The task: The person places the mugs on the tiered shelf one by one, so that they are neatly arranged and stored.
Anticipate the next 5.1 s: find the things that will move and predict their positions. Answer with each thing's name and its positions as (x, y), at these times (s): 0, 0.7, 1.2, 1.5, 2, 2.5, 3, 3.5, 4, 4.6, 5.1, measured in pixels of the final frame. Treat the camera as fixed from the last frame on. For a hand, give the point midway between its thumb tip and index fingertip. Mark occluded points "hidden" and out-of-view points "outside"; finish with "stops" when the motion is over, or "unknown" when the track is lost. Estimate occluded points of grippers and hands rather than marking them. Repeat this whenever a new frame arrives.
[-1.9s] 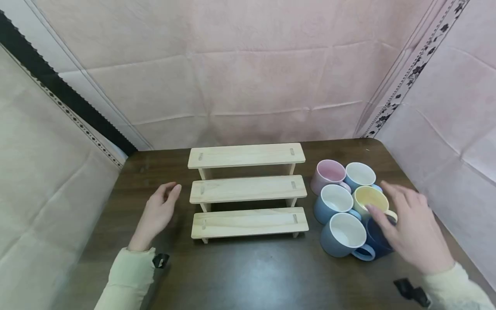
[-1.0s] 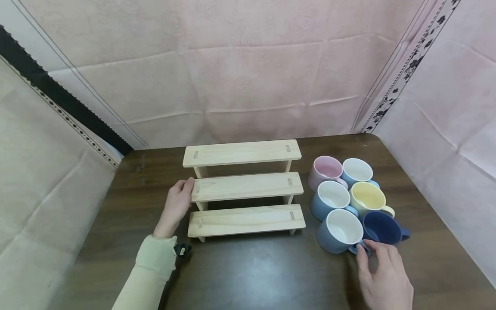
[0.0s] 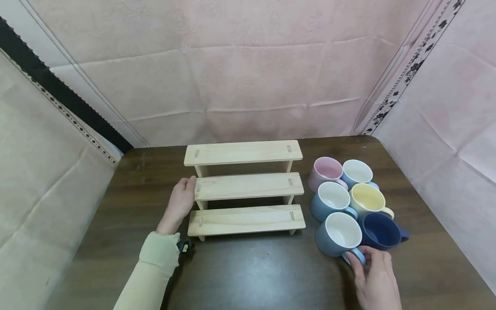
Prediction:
light blue mug with white interior: (338, 235) (338, 235) (336, 234) (338, 231) (327, 208) (291, 177) (267, 160) (250, 148) (239, 139) (227, 137) (223, 137)
right hand: (353, 252) (352, 251) (355, 248) (359, 244) (350, 220) (310, 183) (286, 165) (267, 150) (255, 141) (242, 138) (237, 138)

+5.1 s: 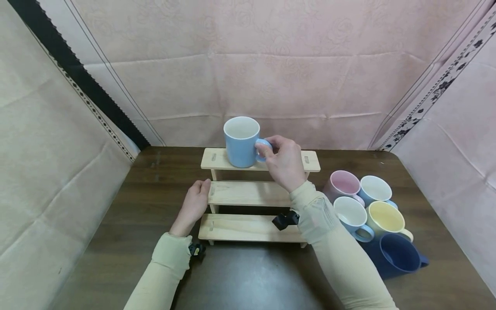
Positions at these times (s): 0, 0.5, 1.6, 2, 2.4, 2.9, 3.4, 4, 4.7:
right hand: (257, 145) (253, 145) (252, 147) (252, 148) (276, 157) (340, 186) (416, 211) (428, 241) (418, 257)

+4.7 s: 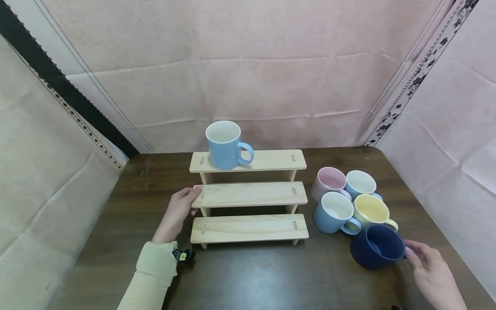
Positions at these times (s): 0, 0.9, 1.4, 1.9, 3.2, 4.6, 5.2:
dark navy blue mug: (377, 246) (373, 250) (379, 260) (383, 261) (336, 187) (294, 144) (283, 144)
right hand: (403, 245) (400, 258) (407, 268) (417, 270) (363, 193) (313, 148) (301, 146)

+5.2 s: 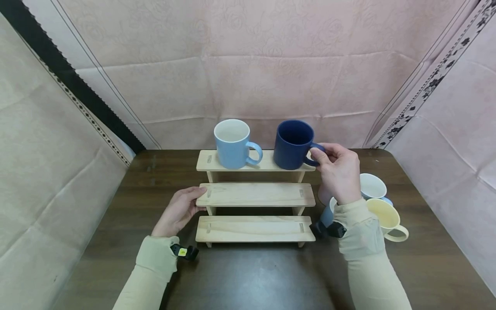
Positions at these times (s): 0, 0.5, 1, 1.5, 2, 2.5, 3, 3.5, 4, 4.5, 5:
light blue mug with white interior: (328, 214) (328, 214) (328, 214) (328, 214) (328, 214) (328, 214) (328, 214) (328, 214) (328, 214) (349, 219) (347, 220)
right hand: (311, 148) (304, 147) (302, 146) (301, 145) (308, 149) (346, 175) (380, 209) (380, 218) (369, 226) (363, 228) (361, 230)

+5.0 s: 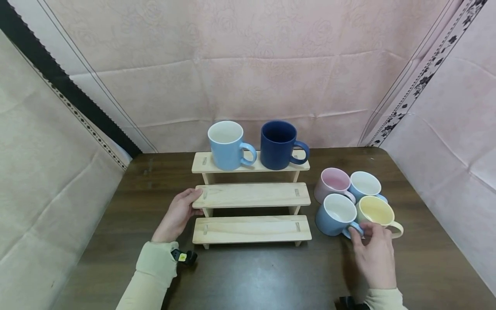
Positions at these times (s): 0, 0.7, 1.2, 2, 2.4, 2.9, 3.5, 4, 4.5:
light blue mug with white interior: (336, 215) (335, 218) (334, 218) (342, 220) (344, 219) (339, 218) (323, 216) (321, 215) (318, 205)
right hand: (356, 228) (349, 229) (349, 230) (358, 229) (362, 229) (361, 226) (349, 223) (349, 221) (348, 216)

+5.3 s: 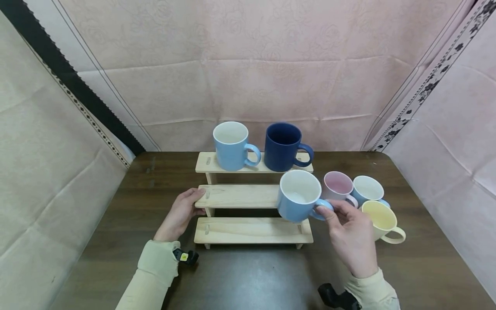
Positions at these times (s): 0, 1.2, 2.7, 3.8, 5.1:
light blue mug with white interior: (298, 196) (253, 189) (234, 189) stops
right hand: (317, 206) (271, 193) (251, 193) (252, 195) (418, 229)

